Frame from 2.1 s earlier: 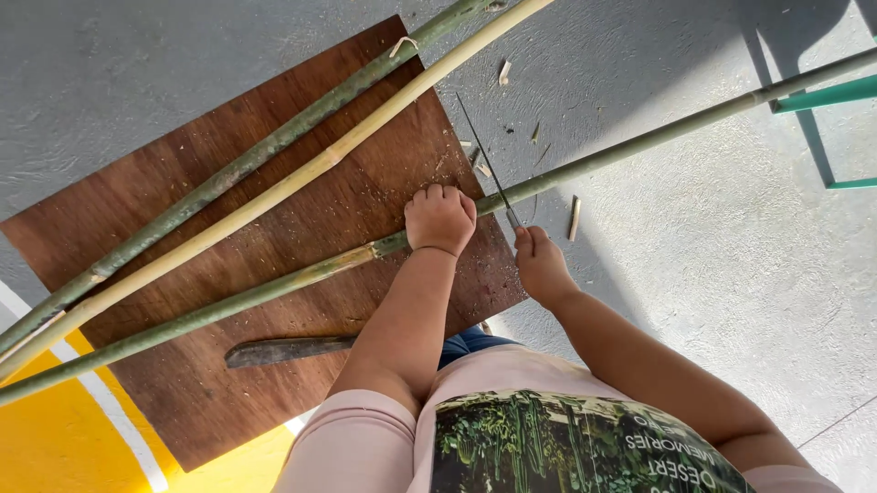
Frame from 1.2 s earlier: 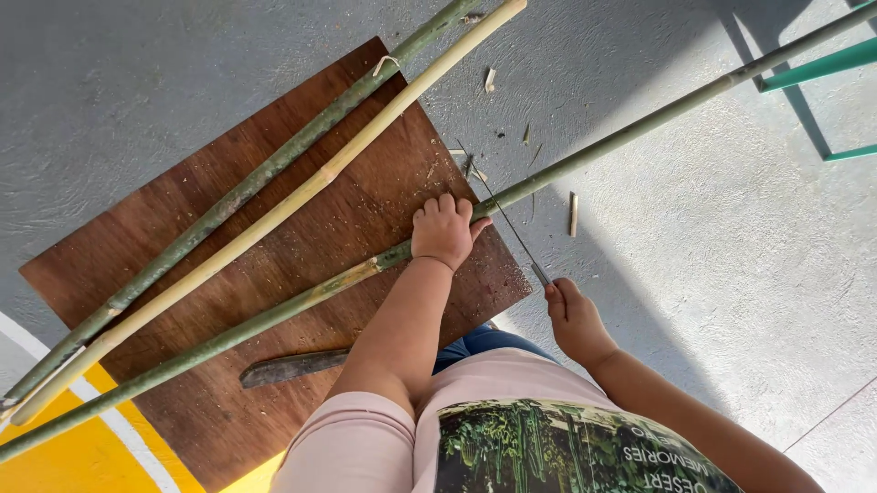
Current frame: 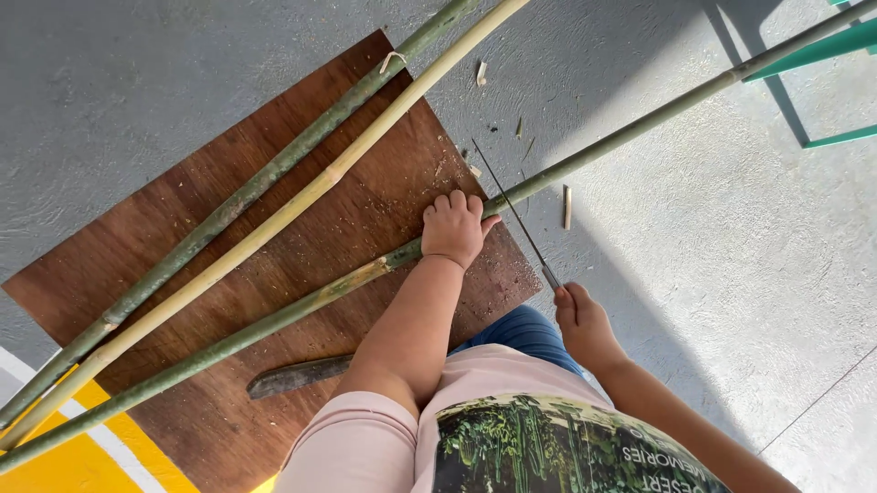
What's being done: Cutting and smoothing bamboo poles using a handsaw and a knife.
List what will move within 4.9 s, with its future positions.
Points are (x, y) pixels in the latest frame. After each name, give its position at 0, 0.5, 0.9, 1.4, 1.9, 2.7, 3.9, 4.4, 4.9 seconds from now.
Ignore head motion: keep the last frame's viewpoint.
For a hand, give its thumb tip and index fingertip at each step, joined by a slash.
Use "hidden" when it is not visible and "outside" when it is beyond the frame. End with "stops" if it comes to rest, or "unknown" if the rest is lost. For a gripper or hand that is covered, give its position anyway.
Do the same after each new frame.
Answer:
handsaw: (528, 234) (513, 219) (494, 192) (508, 215) (528, 239) (490, 186) (514, 220) (530, 241) (534, 263)
right hand: (555, 285)/(555, 297) (539, 273)/(541, 280) (525, 244)/(529, 255) (536, 261)/(538, 271) (556, 291)/(554, 304) (523, 238)/(524, 249) (544, 261)/(542, 278) (560, 288)/(557, 307) (565, 311)/(564, 327)

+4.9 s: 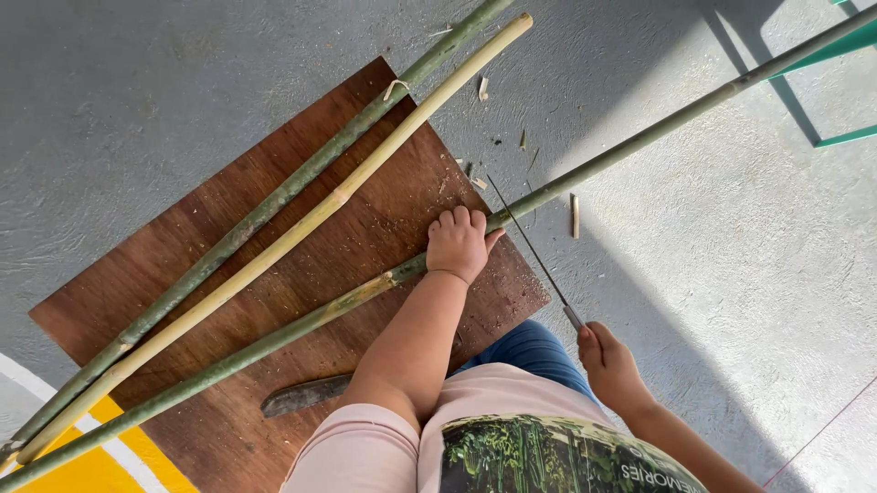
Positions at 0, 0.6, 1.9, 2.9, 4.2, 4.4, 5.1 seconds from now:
handsaw: (545, 271) (544, 283) (499, 222) (533, 281) (529, 269) (495, 222) (521, 266)
long green bamboo pole: (470, 236) (465, 240) (454, 232) stops
left hand: (500, 227)/(470, 222) (494, 227)/(464, 227) (484, 230)/(455, 229) stops
right hand: (579, 320)/(579, 335) (575, 325)/(575, 336) (528, 274)/(529, 282) (562, 328)/(564, 339) (562, 322)/(564, 337) (526, 270)/(530, 285) (554, 314)/(557, 326)

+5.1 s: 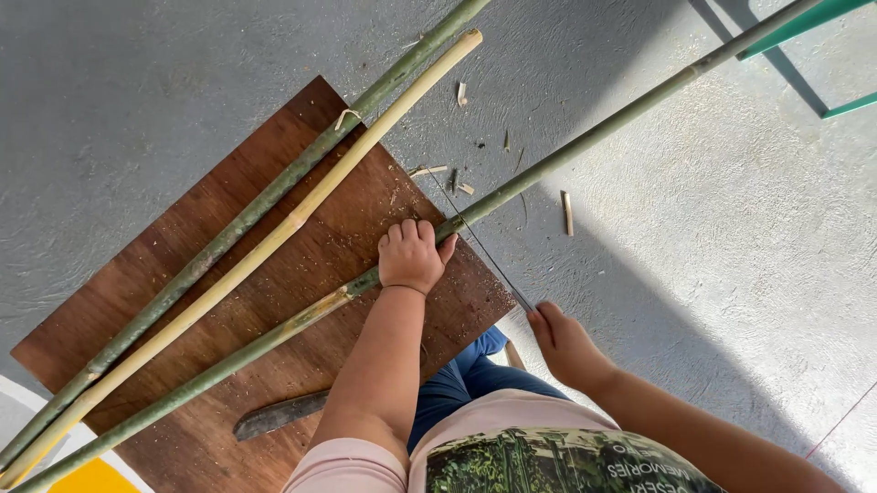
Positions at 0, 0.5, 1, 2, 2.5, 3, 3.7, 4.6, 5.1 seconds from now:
handsaw: (497, 268) (478, 232) (519, 285) (518, 287) (521, 289) (510, 281) (510, 274) (495, 263) (470, 228)
right hand: (532, 315)/(539, 326) (512, 282)/(516, 301) (567, 343)/(570, 359) (557, 338)/(562, 355) (559, 341)/(563, 354) (550, 334)/(553, 348) (550, 328)/(554, 345) (529, 313)/(536, 326) (504, 273)/(511, 287)

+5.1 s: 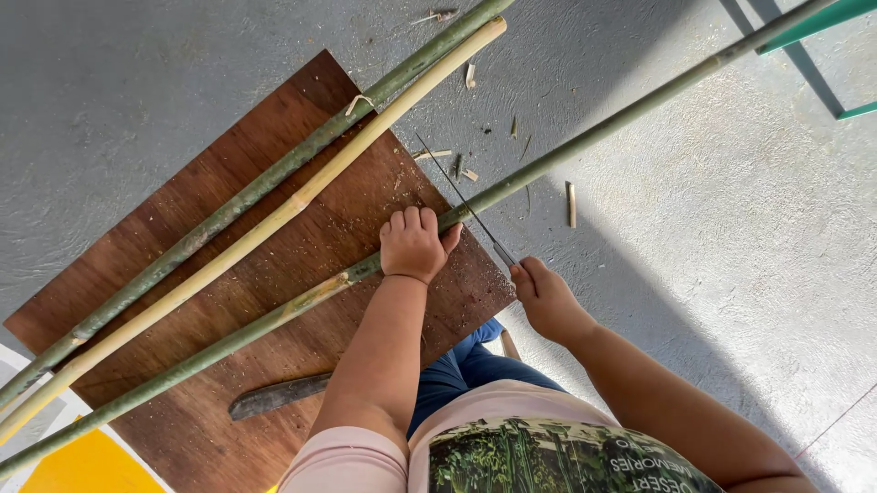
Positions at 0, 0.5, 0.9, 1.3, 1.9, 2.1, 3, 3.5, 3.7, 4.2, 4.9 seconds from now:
handsaw: (480, 223) (475, 224) (475, 232) (503, 273) (501, 273) (517, 289) (526, 278) (524, 275) (491, 233) (511, 252) (478, 220)
long green bamboo pole: (425, 231) (423, 229) (422, 236) (426, 246) (426, 245) (430, 239) (421, 227) (419, 224) (420, 226) (417, 215) (423, 226)
right hand: (512, 270)/(518, 285) (504, 271)/(509, 271) (507, 272)/(515, 278) (539, 328)/(545, 335) (535, 324)/(541, 330) (549, 342)/(556, 349) (566, 333)/(569, 345) (561, 326)/(565, 339) (529, 284)/(535, 296) (547, 309)/(553, 322) (512, 267)/(519, 279)

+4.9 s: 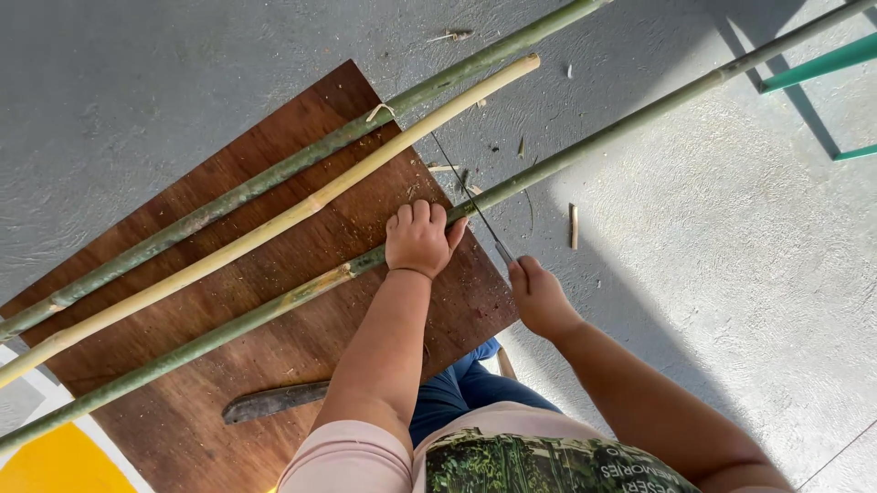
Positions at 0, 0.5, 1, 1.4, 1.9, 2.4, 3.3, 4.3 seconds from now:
handsaw: (486, 225) (502, 250) (515, 261) (519, 277) (502, 251) (491, 229) (477, 211) (503, 242)
right hand: (517, 273)/(522, 286) (535, 301)/(537, 314) (548, 317)/(549, 333) (553, 330)/(553, 343) (519, 314)/(537, 319) (511, 303)/(528, 300) (497, 275)/(510, 265) (519, 310)/(535, 307)

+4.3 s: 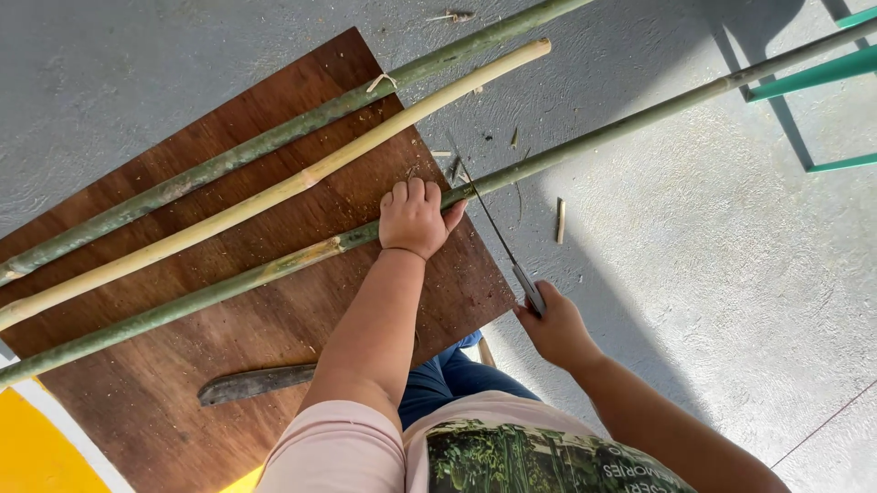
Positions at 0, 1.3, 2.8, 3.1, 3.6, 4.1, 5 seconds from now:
handsaw: (502, 240) (469, 181) (505, 297) (496, 293) (497, 286) (503, 289) (508, 277)
long green bamboo pole: (426, 207) (425, 211) (419, 249) (428, 249) (426, 245) (431, 245) (434, 244)
left hand: (462, 204)/(427, 204) (462, 204)/(425, 201) (452, 247)/(421, 242) (455, 248)/(426, 244) (456, 243)/(426, 242) (455, 241)/(436, 228) (459, 236)/(439, 226)
right hand: (512, 308)/(528, 307) (481, 254)/(499, 250) (527, 352)/(542, 359) (521, 347)/(525, 360) (518, 342)/(523, 359) (523, 342)/(531, 358) (533, 332)/(540, 353)

